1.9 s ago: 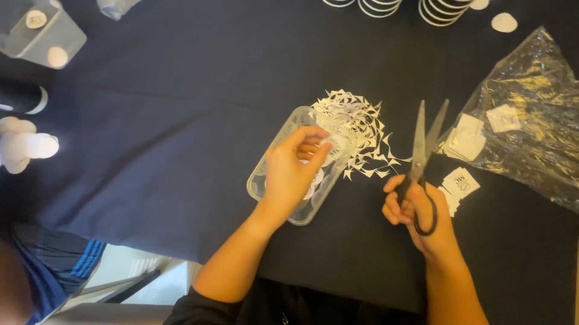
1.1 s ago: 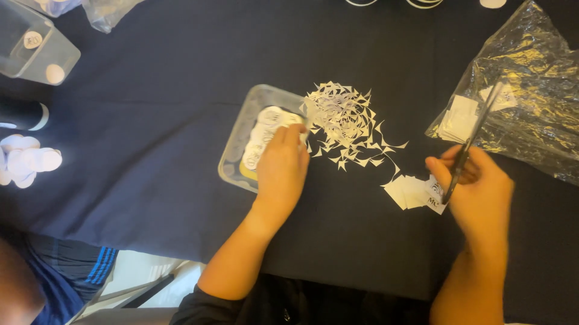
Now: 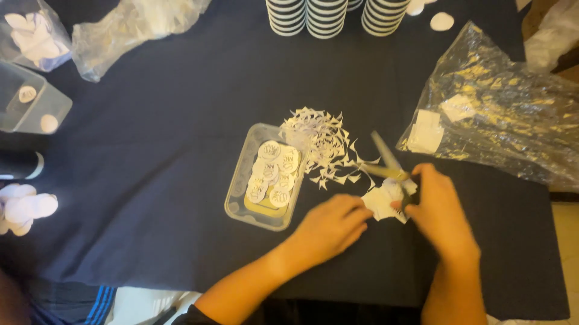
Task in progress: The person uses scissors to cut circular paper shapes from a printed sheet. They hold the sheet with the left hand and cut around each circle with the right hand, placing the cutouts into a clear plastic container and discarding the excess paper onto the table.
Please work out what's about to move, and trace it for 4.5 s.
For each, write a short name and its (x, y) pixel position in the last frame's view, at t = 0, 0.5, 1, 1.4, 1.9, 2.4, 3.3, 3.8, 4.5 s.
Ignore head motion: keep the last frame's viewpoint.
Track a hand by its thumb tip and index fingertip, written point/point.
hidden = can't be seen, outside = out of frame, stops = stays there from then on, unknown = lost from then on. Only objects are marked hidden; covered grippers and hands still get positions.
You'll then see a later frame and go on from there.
black-handled scissors: (401, 175) (358, 188) (359, 191) (380, 166) (381, 171) (346, 196) (343, 199) stops
printed MC paper label: hidden hidden hidden (355, 191) (332, 179) (312, 162) (330, 179) (331, 181) (332, 185)
small stack of printed paper squares: (387, 200) (371, 198) (362, 194) (351, 208) stops
left hand: (366, 226)/(370, 214) (362, 222)/(361, 191) (354, 196)/(357, 191) (352, 196)/(351, 194) (321, 182)/(331, 175) (301, 172)/(306, 157) (329, 187)/(323, 181) (332, 190)/(323, 181) (334, 192)/(324, 184)
right hand: (397, 207)/(411, 178) (374, 213)/(367, 182) (383, 213)/(363, 185) (364, 193)/(386, 165) (357, 198)/(361, 174) (332, 228)/(333, 218) (333, 231)/(329, 220) (329, 231)/(329, 226) (328, 227)/(331, 228)

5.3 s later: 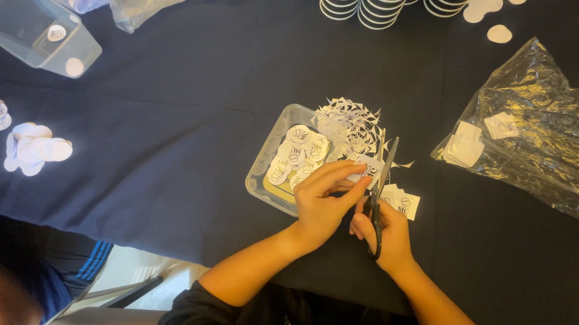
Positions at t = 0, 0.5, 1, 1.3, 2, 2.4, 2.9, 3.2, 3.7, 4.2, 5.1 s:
left hand: (367, 180)/(361, 168) (366, 178)/(362, 163) (368, 177)/(357, 154) (367, 177)/(356, 154) (360, 170)/(350, 148) (363, 173)/(351, 145) (367, 178)/(358, 151) (366, 179)/(356, 152) (366, 178)/(353, 149) (362, 177)/(358, 155) (364, 179)/(360, 158)
right hand: (354, 212)/(358, 221) (357, 211)/(362, 221) (357, 209)/(354, 206) (357, 208)/(355, 211) (356, 209)/(357, 213) (355, 207)/(354, 213) (358, 208)/(352, 207) (357, 207)/(354, 210) (360, 207)/(361, 215) (360, 208)/(359, 219) (358, 210)/(354, 215)

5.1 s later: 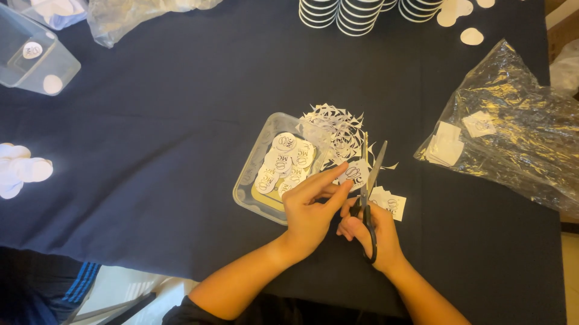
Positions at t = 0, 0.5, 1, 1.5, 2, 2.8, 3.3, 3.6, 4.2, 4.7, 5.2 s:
left hand: (348, 185)/(344, 165) (351, 185)/(345, 163) (347, 182)/(342, 159) (341, 178)/(332, 153) (337, 173)/(334, 159) (344, 177)/(341, 166) (344, 176)/(339, 163) (349, 180)/(339, 162) (351, 180)/(346, 165) (350, 179)/(345, 165) (343, 175)/(341, 165)
right hand: (345, 216)/(342, 221) (347, 214)/(345, 222) (347, 214)/(348, 219) (348, 213)/(353, 222) (346, 214)/(351, 223) (351, 212)/(352, 217) (356, 213)/(356, 218) (346, 212)/(348, 218) stops

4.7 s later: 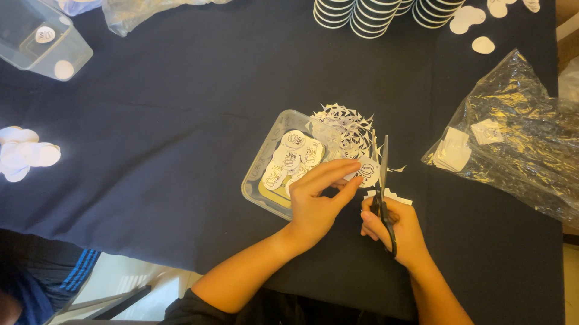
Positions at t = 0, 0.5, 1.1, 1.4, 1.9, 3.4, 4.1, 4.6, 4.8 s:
left hand: (363, 178)/(359, 164) (355, 174)/(354, 163) (364, 178)/(359, 162) (362, 176)/(359, 161) (358, 172)/(358, 160) (361, 175)/(358, 160) (352, 170)/(359, 162) (371, 189)/(373, 167) (372, 186)/(371, 164)
right hand: (360, 212)/(361, 218) (356, 213)/(358, 220) (359, 211)/(360, 218) (359, 211)/(361, 217) (360, 212)/(361, 218) (358, 208)/(358, 214) (358, 207)/(347, 213) (364, 200)/(341, 198) (363, 199)/(340, 202)

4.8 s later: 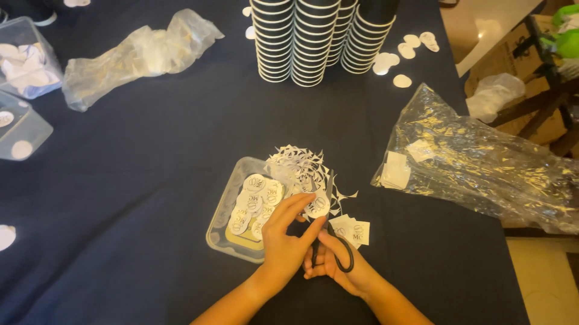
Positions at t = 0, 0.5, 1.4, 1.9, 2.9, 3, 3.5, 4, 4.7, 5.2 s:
printed MC paper label: (317, 204) (315, 205) (317, 206) (319, 206) (302, 200) (304, 201) (310, 207) (310, 208) (306, 209) (305, 208)
left hand: (321, 217)/(316, 197) (309, 213)/(316, 200) (305, 213)/(314, 200) (307, 216)/(316, 201) (305, 208)/(301, 194) (306, 208)/(303, 196) (309, 212)/(311, 200) (306, 214)/(313, 201) (302, 213)/(311, 201) (299, 213)/(308, 200)
right hand: (319, 229)/(301, 236) (325, 230)/(305, 225) (318, 229)/(305, 236) (323, 227)/(307, 230) (307, 248)/(306, 253) (309, 246)/(308, 251) (314, 241)/(308, 244) (315, 242)/(311, 246) stops

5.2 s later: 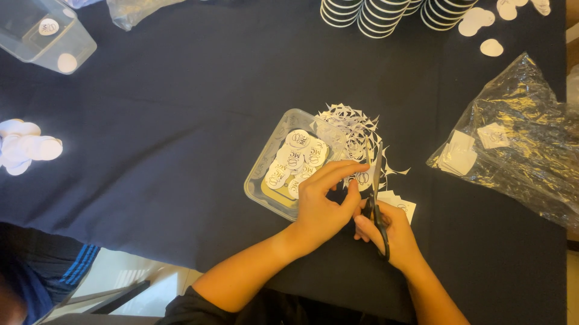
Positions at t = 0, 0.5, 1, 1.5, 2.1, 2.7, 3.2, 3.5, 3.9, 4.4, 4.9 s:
left hand: (352, 181)/(367, 169) (352, 179)/(367, 168) (360, 177)/(357, 157) (359, 175)/(354, 155) (356, 173)/(356, 156) (358, 175)/(357, 154) (358, 176)/(362, 158) stops

